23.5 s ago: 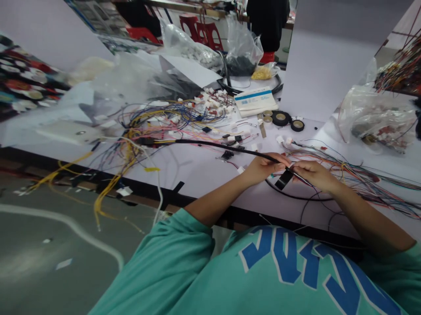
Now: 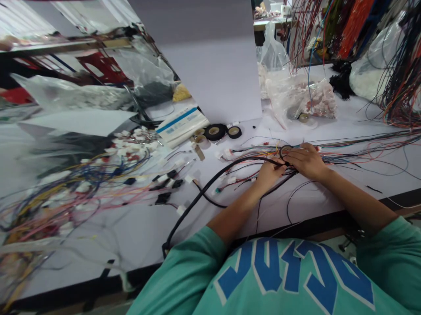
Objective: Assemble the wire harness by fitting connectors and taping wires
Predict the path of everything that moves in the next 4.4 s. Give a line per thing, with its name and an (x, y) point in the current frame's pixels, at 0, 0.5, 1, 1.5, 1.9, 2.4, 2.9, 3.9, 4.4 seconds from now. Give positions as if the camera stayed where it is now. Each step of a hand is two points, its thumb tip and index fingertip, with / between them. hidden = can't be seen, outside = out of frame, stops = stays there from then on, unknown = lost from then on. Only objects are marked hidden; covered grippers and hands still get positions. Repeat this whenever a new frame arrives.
black-taped wire harness with connector: (276, 163) (280, 168) (280, 162) (276, 153) (278, 153) (279, 156) (282, 159) (282, 155) (279, 155)
left hand: (285, 166)/(285, 166) (285, 167)/(284, 168) (286, 164)/(289, 162) (286, 157)/(289, 156) (287, 157)/(288, 158) (289, 158)/(290, 160) (289, 156)/(292, 156) (286, 154)/(288, 159) (287, 157)/(289, 158)
right hand: (289, 160)/(281, 161) (285, 160)/(277, 160) (291, 156)/(283, 146) (286, 176)/(279, 177) (291, 161)/(290, 157) (293, 159)/(285, 153) (292, 156)/(291, 155) (291, 167)/(289, 172) (325, 139)/(327, 129)

